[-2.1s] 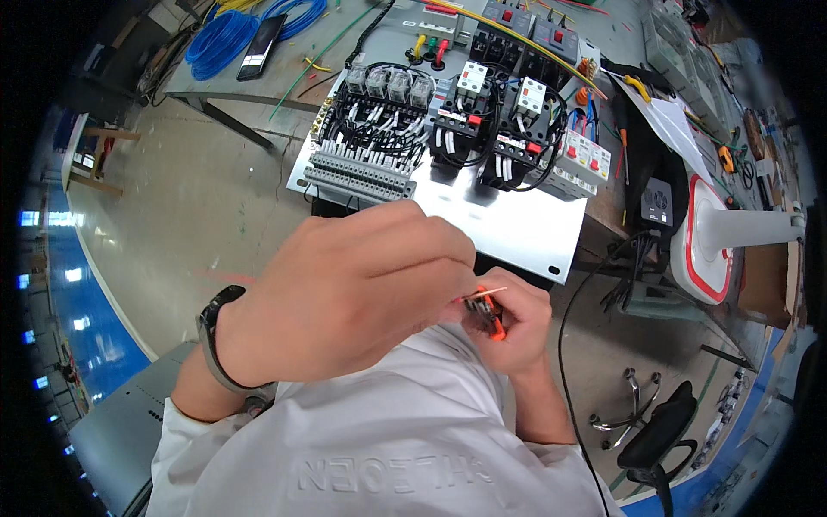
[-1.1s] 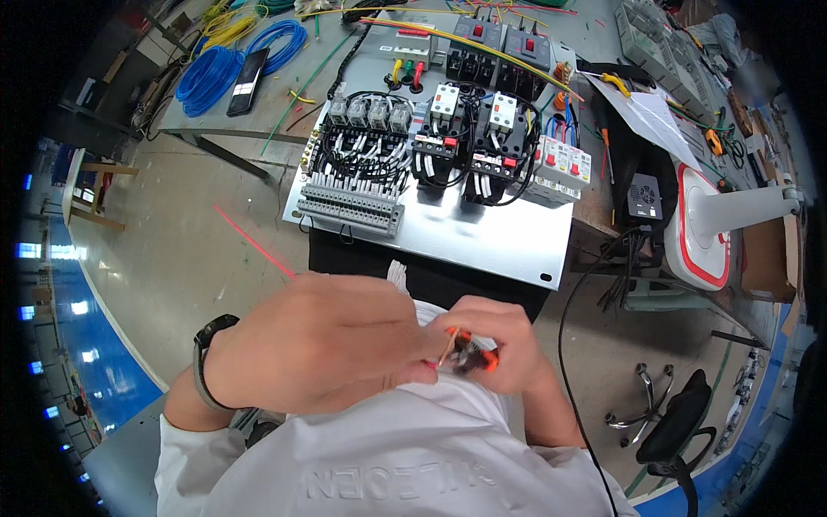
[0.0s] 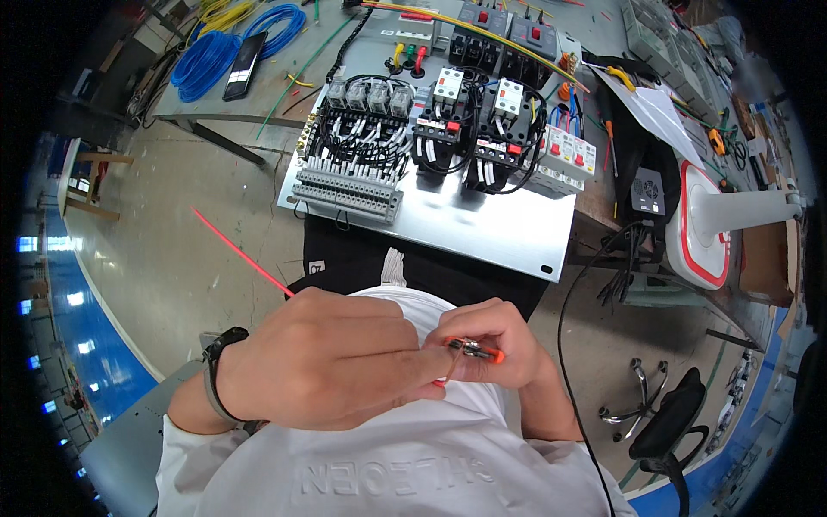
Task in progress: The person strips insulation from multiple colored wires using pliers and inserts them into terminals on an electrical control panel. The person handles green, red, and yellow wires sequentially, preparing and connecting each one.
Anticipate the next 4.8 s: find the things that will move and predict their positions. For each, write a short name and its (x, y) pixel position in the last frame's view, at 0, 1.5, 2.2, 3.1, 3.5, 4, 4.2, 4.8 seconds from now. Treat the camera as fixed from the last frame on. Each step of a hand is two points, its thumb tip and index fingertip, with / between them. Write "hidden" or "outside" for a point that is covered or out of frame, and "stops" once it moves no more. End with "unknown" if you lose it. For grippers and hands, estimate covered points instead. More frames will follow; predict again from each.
orange-handled wire stripping pliers: (476, 350) (482, 316) (485, 286) (504, 294) (500, 302) (495, 311) (494, 315) (507, 303)
red wire with stripped end: (282, 287) (285, 334) (293, 340) (311, 342) (305, 314) (306, 306) (305, 302) (314, 325)
left hand: (428, 392)/(442, 362) (449, 364)/(459, 329) (452, 323)/(453, 300) (464, 336)/(468, 313) (464, 346)/(468, 319) (456, 353)/(461, 328) (458, 355)/(459, 331) (468, 353)/(466, 332)
right hand: (444, 375)/(429, 350) (452, 332)/(463, 312) (452, 275)/(474, 273) (467, 267)/(490, 280) (456, 296)/(481, 292) (458, 323)/(471, 305) (456, 331)/(470, 312) (467, 278)/(489, 283)

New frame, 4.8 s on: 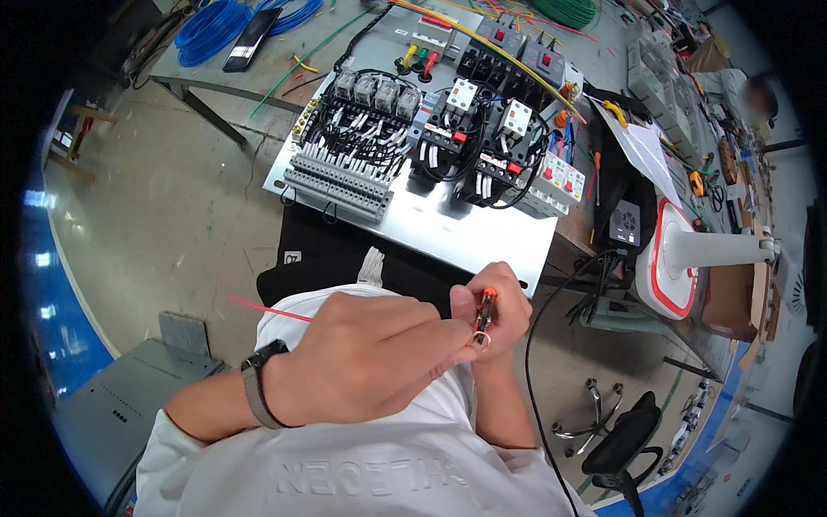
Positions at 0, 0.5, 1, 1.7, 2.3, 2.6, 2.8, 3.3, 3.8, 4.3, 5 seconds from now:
orange-handled wire stripping pliers: (486, 313) (471, 329) (478, 319) (474, 327) (491, 327) (481, 339) (480, 345) (474, 350) (468, 345) (478, 327) (490, 313)
red wire with stripped end: (300, 318) (297, 286) (282, 304) (281, 319) (288, 329) (292, 308) (293, 296) (288, 291) (294, 301) (286, 292) (282, 318)
left hand: (453, 358)/(455, 337) (438, 360)/(440, 342) (435, 347)/(442, 330) (435, 341)/(448, 320) (442, 359)/(468, 329) (442, 364)/(464, 331) (435, 366)/(463, 335) (432, 367)/(459, 332) (429, 363)/(455, 330) (429, 344)/(448, 317) (433, 344)/(471, 311)
right hand: (449, 286)/(470, 292) (434, 345)/(451, 322) (459, 296)/(470, 296) (448, 329)/(456, 313) (460, 288)/(478, 294) (448, 341)/(457, 322) (449, 354)/(453, 334) (446, 358)/(449, 341) (434, 340)/(448, 328) (444, 334)/(451, 316) (456, 302)/(474, 279)

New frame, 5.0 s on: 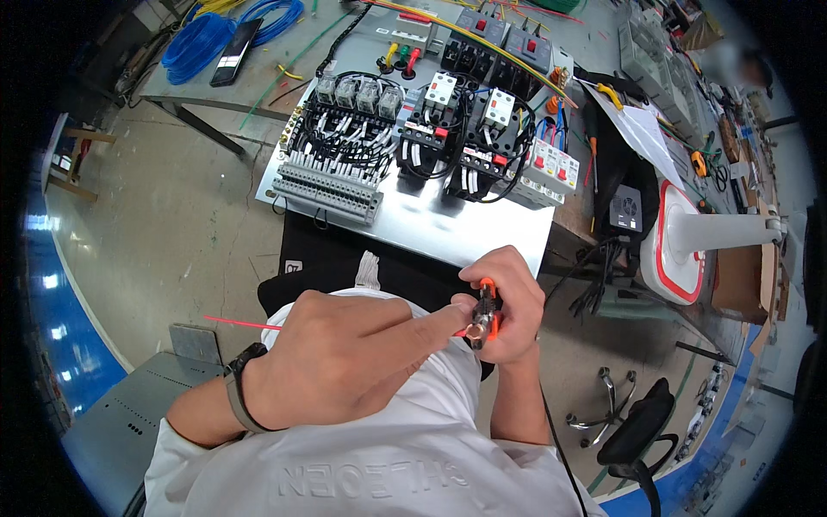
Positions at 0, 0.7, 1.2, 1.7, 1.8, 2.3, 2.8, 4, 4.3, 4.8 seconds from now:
orange-handled wire stripping pliers: (485, 310) (501, 308) (579, 252) (602, 179) (596, 165) (591, 150) (590, 144) (588, 154) (582, 163) (579, 167)
red wire with stripped end: (271, 327) (445, 321) (414, 249) (382, 169) (377, 153) (316, 53) (306, 53) (294, 61) stops
left hand: (423, 346)/(458, 312) (430, 331)/(451, 301) (401, 267)/(406, 252) (376, 187)/(383, 180) (371, 172)/(378, 167) (305, 71)/(317, 71) (302, 62)/(303, 56) (471, 43)/(476, 31) (468, 44)/(468, 35) (465, 45)/(466, 34)
right hand: (450, 300)/(466, 276) (467, 289)/(481, 278) (535, 248)/(536, 223) (554, 180)/(547, 156) (550, 169)/(542, 147) (556, 151)/(531, 150) (564, 140)/(534, 151) (554, 156)/(521, 146) (544, 163)/(516, 143) (538, 161)/(515, 139)

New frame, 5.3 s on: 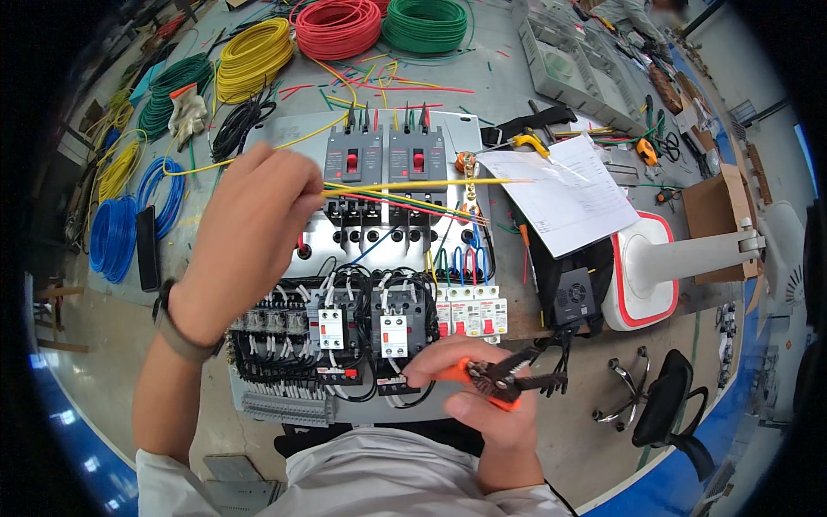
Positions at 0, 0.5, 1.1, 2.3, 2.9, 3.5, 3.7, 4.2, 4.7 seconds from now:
orange-handled wire stripping pliers: (492, 380) (508, 368) (493, 373) (475, 417) (474, 425) (454, 466) (444, 489) outside (436, 493)
yellow wire with stripped end: (336, 191) (325, 400) (316, 401) (275, 430) (268, 439) (254, 444) (255, 441) (307, 490) (264, 499)
left hand: (308, 202)/(304, 193) (302, 407)/(294, 399) (299, 406)/(292, 402) (416, 438)/(421, 423) (416, 451)/(417, 426) (395, 489)/(406, 472) outside/(393, 508) outside outside
right hand: (444, 406)/(423, 367) (473, 366)/(478, 339) (460, 375)/(466, 349) (448, 411)/(455, 394) (449, 423)/(450, 405) (425, 459)/(422, 449) (414, 492)/(409, 482) outside (413, 509)/(405, 496)

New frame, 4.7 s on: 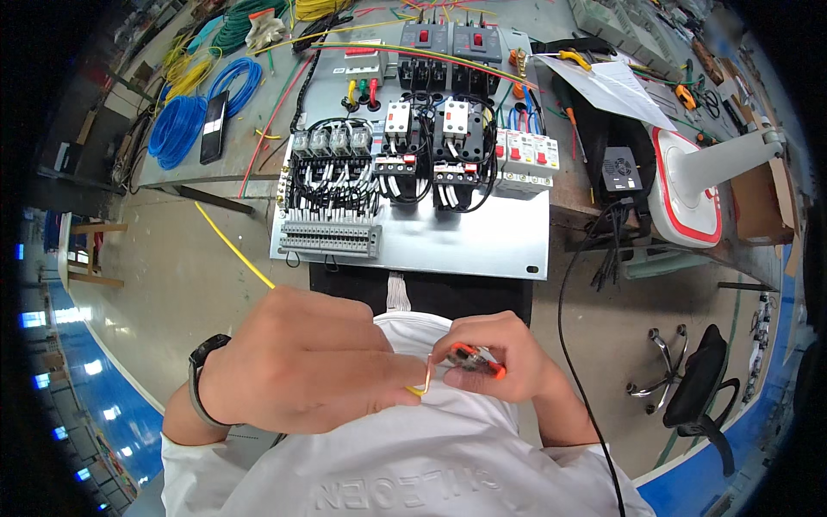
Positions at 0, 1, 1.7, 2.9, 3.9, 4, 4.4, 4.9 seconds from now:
orange-handled wire stripping pliers: (476, 359) (464, 378) (473, 315) (480, 332) (484, 325) (480, 328) (491, 305) (480, 337)
yellow wire with stripped end: (266, 280) (285, 298) (296, 364) (289, 351) (290, 355) (290, 358) (303, 365) (299, 347)
left hand: (410, 404)/(422, 372) (412, 410)/(424, 400) (436, 360)/(435, 324) (435, 383)/(438, 353) (433, 367)/(434, 352) (434, 368)/(435, 353) (445, 357)/(442, 342) (438, 374)/(435, 357)
right hand: (444, 382)/(437, 357) (435, 404)/(429, 391) (450, 301)/(458, 294) (461, 342)/(461, 330) (449, 326)/(470, 323) (442, 337)/(467, 331) (454, 281)/(477, 293) (455, 352)/(465, 337)

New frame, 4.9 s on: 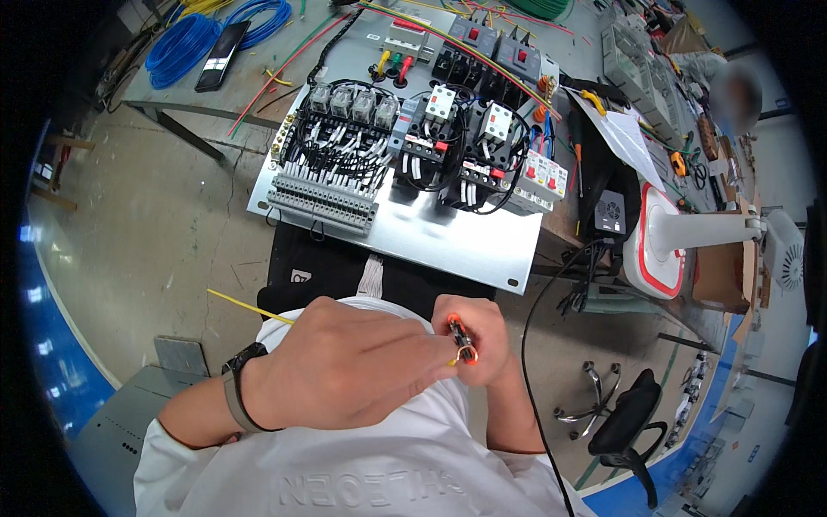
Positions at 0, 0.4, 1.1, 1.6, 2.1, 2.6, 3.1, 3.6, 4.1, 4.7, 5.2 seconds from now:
orange-handled wire stripping pliers: (461, 337) (458, 334) (462, 338) (458, 347) (455, 355) (462, 351) (470, 344) (466, 344) (472, 343) (468, 352) (471, 376)
yellow wire with stripped end: (284, 319) (282, 306) (292, 313) (292, 304) (289, 299) (290, 314) (282, 319) (281, 318) (292, 325) (287, 299) (302, 266)
left hand: (436, 370)/(440, 352) (429, 363)/(434, 348) (438, 367)/(442, 351) (433, 370)/(433, 358) (432, 382)/(428, 367) (423, 378)/(430, 367) (426, 363)/(437, 346) (428, 361)/(441, 341) (431, 376)/(447, 350) (430, 374)/(449, 352) (421, 377)/(445, 360)
right hand: (433, 349)/(447, 336) (426, 324)/(448, 325) (428, 349)/(445, 333) (428, 368)/(443, 343) (425, 376)/(442, 351) (433, 325)/(458, 332) (445, 349)/(455, 332) (445, 349)/(452, 334) (441, 320)/(464, 327) (435, 372)/(448, 350) (439, 409)/(422, 383)

